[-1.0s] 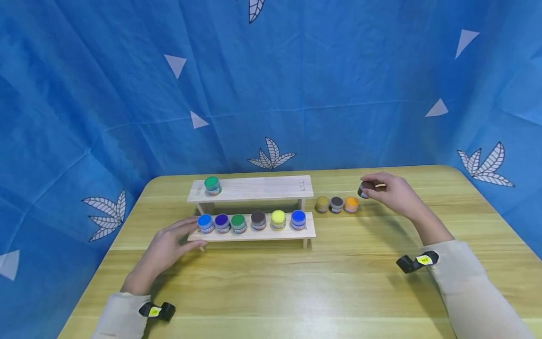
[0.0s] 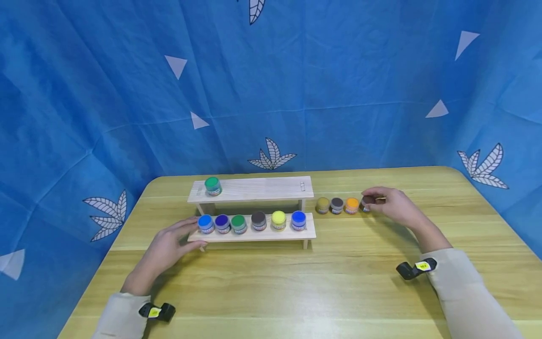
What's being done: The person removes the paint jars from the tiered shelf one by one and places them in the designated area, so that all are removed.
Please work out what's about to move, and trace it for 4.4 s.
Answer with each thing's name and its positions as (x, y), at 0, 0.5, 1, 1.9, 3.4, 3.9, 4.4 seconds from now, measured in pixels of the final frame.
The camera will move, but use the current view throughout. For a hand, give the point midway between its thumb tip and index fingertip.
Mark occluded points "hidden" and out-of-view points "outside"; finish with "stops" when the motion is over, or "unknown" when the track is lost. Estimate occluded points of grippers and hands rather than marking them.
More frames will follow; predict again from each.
right hand: (364, 199) (364, 202) (364, 198) (342, 181) (252, 179) (231, 181) (214, 181)

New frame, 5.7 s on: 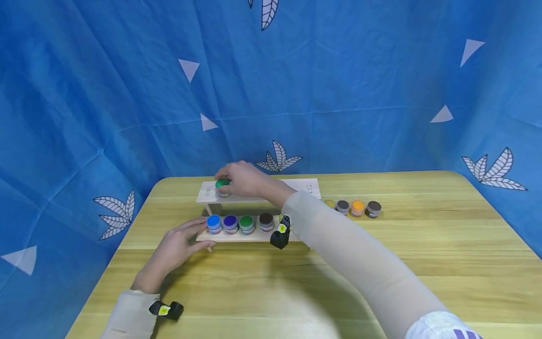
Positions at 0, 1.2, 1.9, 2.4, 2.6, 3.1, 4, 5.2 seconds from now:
green-lidded paint jar: (223, 187) (259, 181) (286, 179) (306, 178) (314, 178) (332, 178) (365, 183) (392, 200)
right hand: (219, 186) (254, 182) (280, 177) (300, 177) (308, 177) (326, 177) (361, 182) (388, 197)

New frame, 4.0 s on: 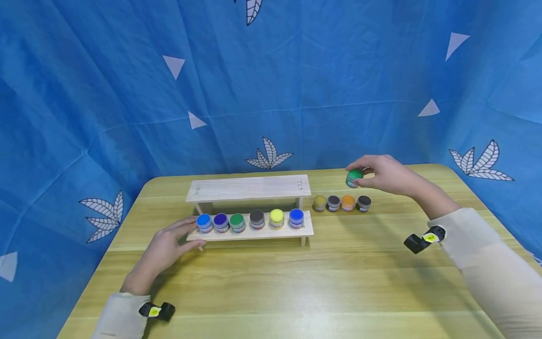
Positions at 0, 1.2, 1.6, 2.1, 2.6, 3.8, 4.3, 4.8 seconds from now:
green-lidded paint jar: (354, 178) (382, 195) (381, 201) stops
right hand: (350, 177) (378, 192) (376, 197) (374, 200) (374, 199) (351, 198) (327, 204) (307, 210)

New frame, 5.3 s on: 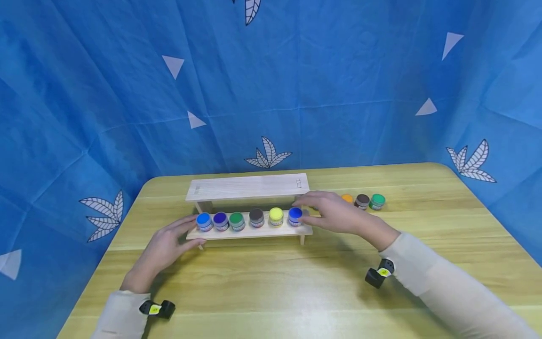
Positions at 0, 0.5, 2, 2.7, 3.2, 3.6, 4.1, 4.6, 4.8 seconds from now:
blue-lidded paint jar: (295, 217) (294, 217) (338, 202) (374, 194) (387, 193) (394, 195) (395, 200) stops
right hand: (297, 213) (293, 215) (336, 201) (371, 192) (384, 190) (390, 191) (392, 195) stops

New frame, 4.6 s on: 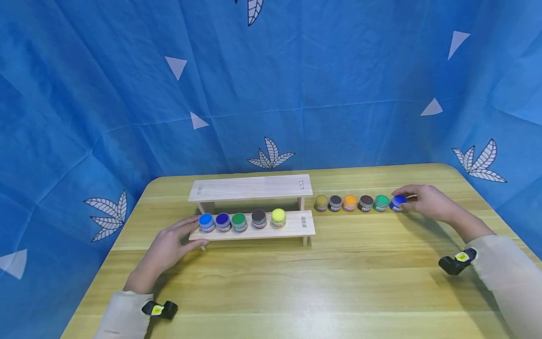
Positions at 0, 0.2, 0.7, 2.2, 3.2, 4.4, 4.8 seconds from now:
yellow-lidded paint jar: (279, 218) (279, 218) (279, 218) (279, 218) (278, 217) (297, 218) (311, 218)
right hand: (395, 199) (394, 199) (390, 193) (316, 203) (279, 211) (292, 217) (307, 215)

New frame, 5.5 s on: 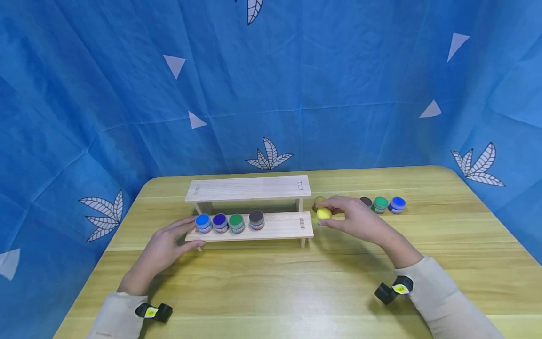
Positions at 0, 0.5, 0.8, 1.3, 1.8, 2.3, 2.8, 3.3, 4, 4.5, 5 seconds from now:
dark brown-lidded paint jar: (257, 220) (257, 220) (257, 220) (257, 220) (257, 220) (257, 220) (257, 220) (257, 220) (256, 220) (258, 222) (269, 225)
right hand: (319, 215) (323, 218) (322, 221) (322, 223) (322, 224) (322, 217) (314, 215) (285, 215) (254, 219) (255, 222) (266, 223)

